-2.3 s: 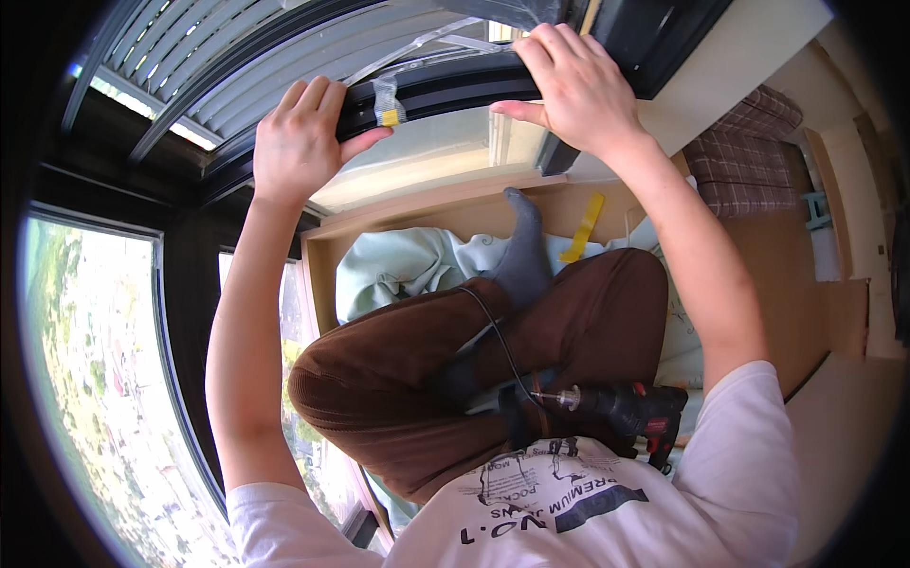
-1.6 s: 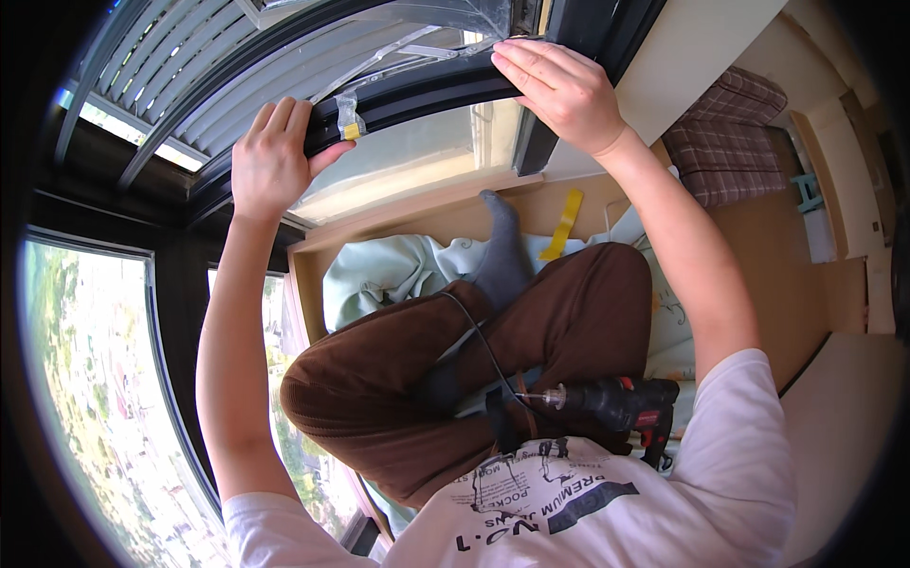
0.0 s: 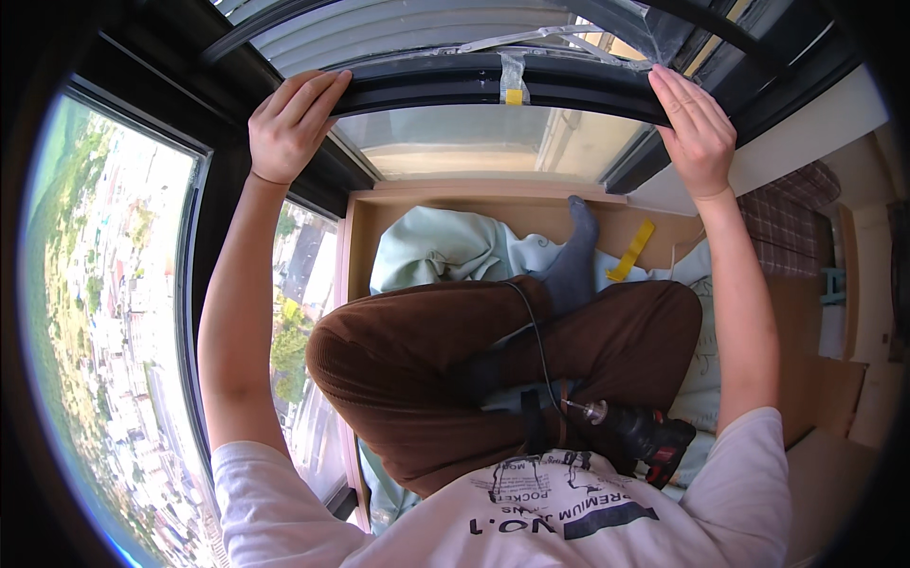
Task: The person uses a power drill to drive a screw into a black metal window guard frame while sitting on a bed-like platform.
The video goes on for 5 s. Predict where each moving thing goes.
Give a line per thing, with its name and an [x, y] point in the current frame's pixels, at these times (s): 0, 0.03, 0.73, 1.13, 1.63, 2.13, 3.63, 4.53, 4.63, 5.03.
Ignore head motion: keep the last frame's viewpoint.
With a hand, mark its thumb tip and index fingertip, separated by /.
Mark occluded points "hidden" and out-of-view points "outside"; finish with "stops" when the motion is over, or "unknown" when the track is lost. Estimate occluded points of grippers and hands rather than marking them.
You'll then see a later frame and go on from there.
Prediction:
left hand: [325, 112]/[346, 71] [324, 109]/[345, 71] [321, 108]/[345, 72] [312, 104]/[325, 76] [285, 113]/[294, 85] [282, 115]/[290, 86] [309, 117]/[331, 80] [318, 106]/[341, 79] [319, 108]/[341, 78] [420, 104]/[398, 46]
right hand: [663, 113]/[652, 72] [663, 113]/[653, 72] [658, 114]/[650, 77] [607, 121]/[636, 69] [581, 118]/[625, 88] [572, 115]/[611, 97] [598, 120]/[633, 71] [614, 116]/[642, 67] stops

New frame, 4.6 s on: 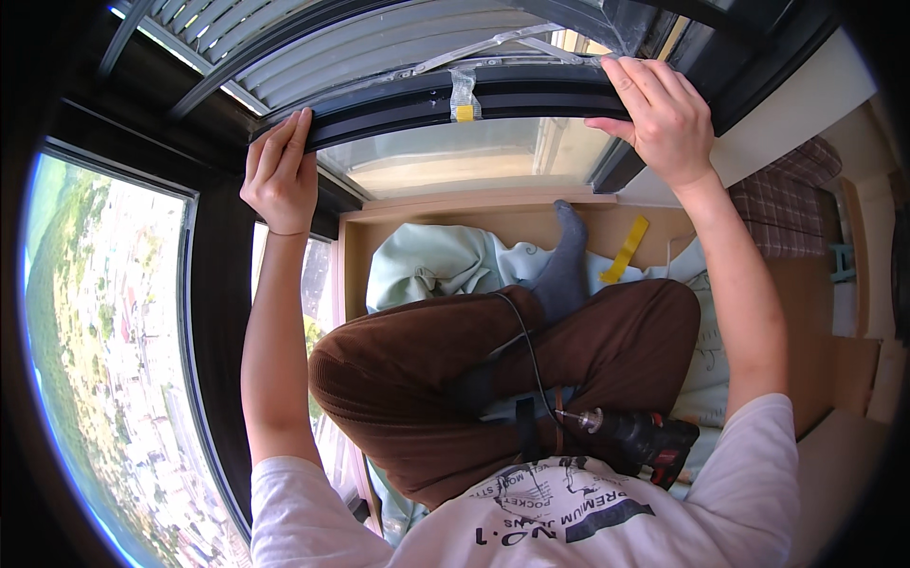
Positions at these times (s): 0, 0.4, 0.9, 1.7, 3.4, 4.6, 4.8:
black and red power drill: [637, 436] [637, 436] [637, 436] [637, 436] [630, 299] [560, 283] [542, 286]
left hand: [293, 141]/[308, 110] [386, 127]/[356, 73] [442, 128]/[383, 89] [411, 111]/[374, 68] [442, 120]/[386, 82] [449, 122]/[390, 89] [449, 124]/[390, 88]
right hand: [585, 115]/[609, 60] [583, 115]/[611, 62] [590, 114]/[607, 59] [694, 458]/[678, 444] [659, 392]/[660, 355] [561, 398]/[602, 340] [550, 388]/[596, 327]

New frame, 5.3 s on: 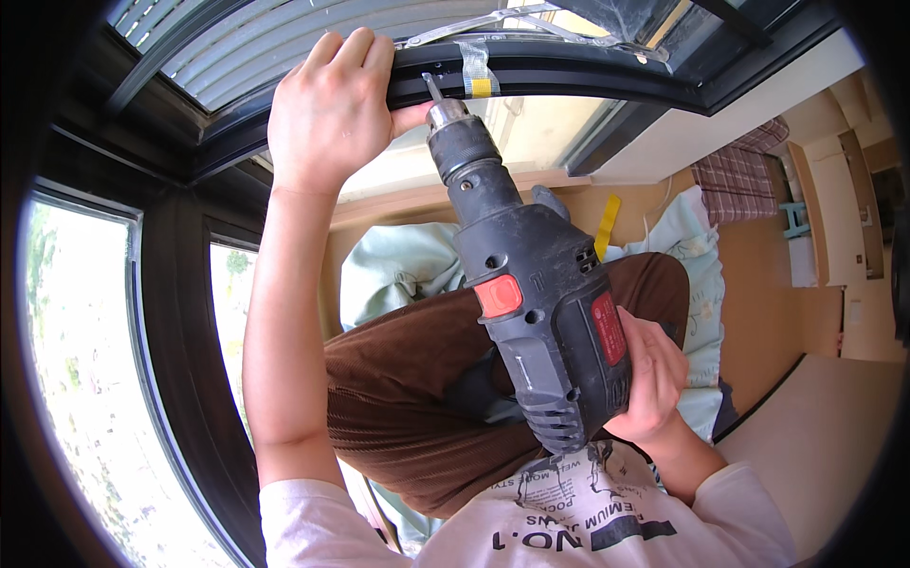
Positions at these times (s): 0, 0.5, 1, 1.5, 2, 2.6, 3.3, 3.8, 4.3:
black and red power drill: [533, 291] [565, 306] [652, 421] [658, 407] stops
left hand: [444, 108]/[373, 65] [449, 103]/[372, 68] [417, 95]/[363, 43] [404, 102]/[353, 49] [390, 109]/[346, 48] [430, 113]/[363, 58] unknown
right hand: [581, 359]/[627, 305] [611, 377]/[628, 333] [688, 456]/[665, 440] [699, 339]/[700, 324] [496, 271]/[498, 271] [493, 247]/[498, 243] [587, 361]/[579, 358] [560, 416]/[556, 411] [555, 418]/[552, 413]

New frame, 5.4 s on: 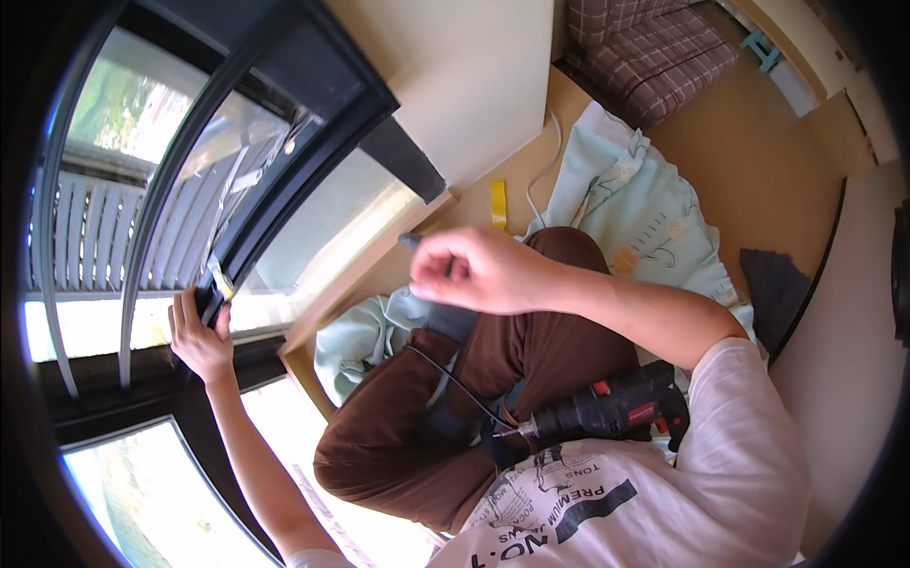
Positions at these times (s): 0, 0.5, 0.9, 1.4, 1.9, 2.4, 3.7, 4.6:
left hand: [227, 299]/[190, 288] [222, 313]/[188, 301] [224, 315]/[189, 303] [228, 316]/[191, 305] [226, 311]/[189, 301] [202, 317]/[191, 309] [212, 320]/[202, 293] [220, 313]/[200, 293]
right hand: [418, 299]/[421, 289] [321, 151]/[331, 182] [326, 152]/[352, 187] [333, 148]/[360, 189] [333, 147]/[358, 187] [326, 153]/[352, 188] [346, 132]/[365, 170] [392, 92]/[383, 129]

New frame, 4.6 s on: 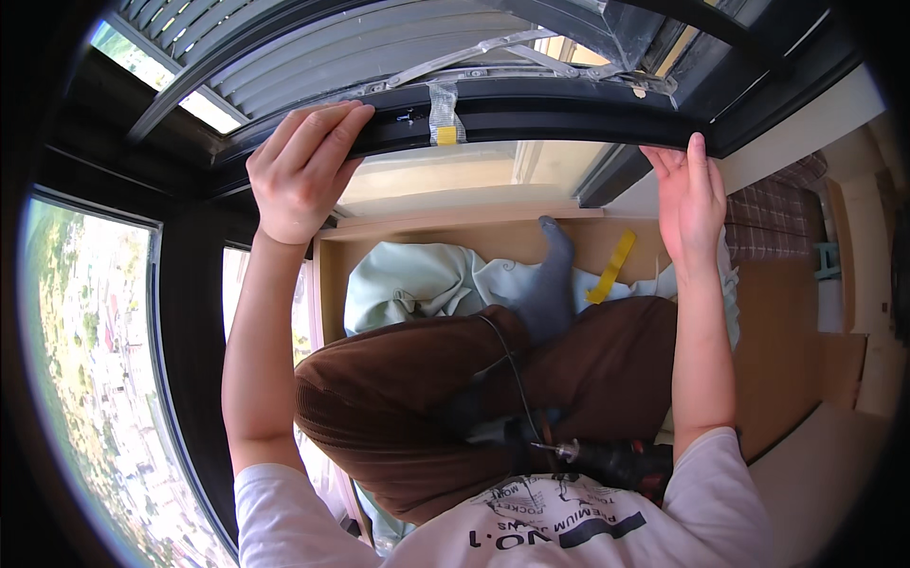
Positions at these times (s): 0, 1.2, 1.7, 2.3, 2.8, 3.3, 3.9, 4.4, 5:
left hand: [351, 149]/[365, 106] [383, 137]/[388, 86] [392, 135]/[384, 88] [436, 152]/[379, 91] [442, 150]/[387, 90] [452, 145]/[396, 87] [438, 140]/[386, 90] [428, 144]/[378, 92] [427, 148]/[374, 93]
right hand: [699, 133]/[673, 149] [699, 133]/[671, 153] [700, 133]/[675, 156] [699, 131]/[674, 158] [699, 132]/[668, 136] [651, 181]/[628, 183] [464, 169]/[462, 143] [496, 188]/[497, 173] [589, 121]/[584, 93]

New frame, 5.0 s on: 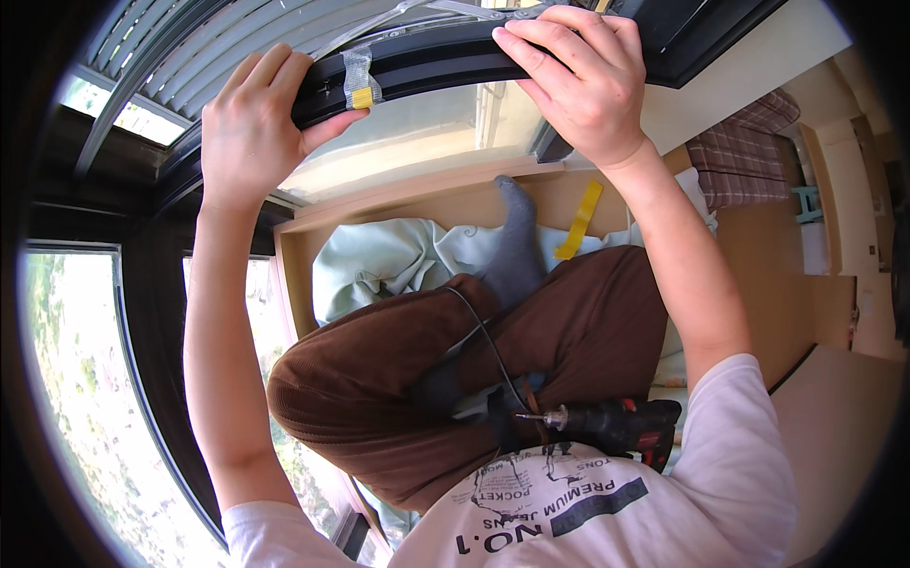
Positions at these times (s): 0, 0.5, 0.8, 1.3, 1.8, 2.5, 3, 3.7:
black and red power drill: [620, 425] [620, 425] [620, 425] [631, 425] [689, 387] [592, 302] [544, 289] [488, 308]
left hand: [359, 118]/[301, 73] [333, 98]/[287, 57] unknown
right hand: [523, 61]/[512, 33] [709, 277]/[714, 248] [671, 430]/[651, 421] [657, 456]/[631, 440] [680, 442]/[671, 392] [609, 371]/[630, 328] [584, 382]/[626, 323] [552, 370]/[599, 321]

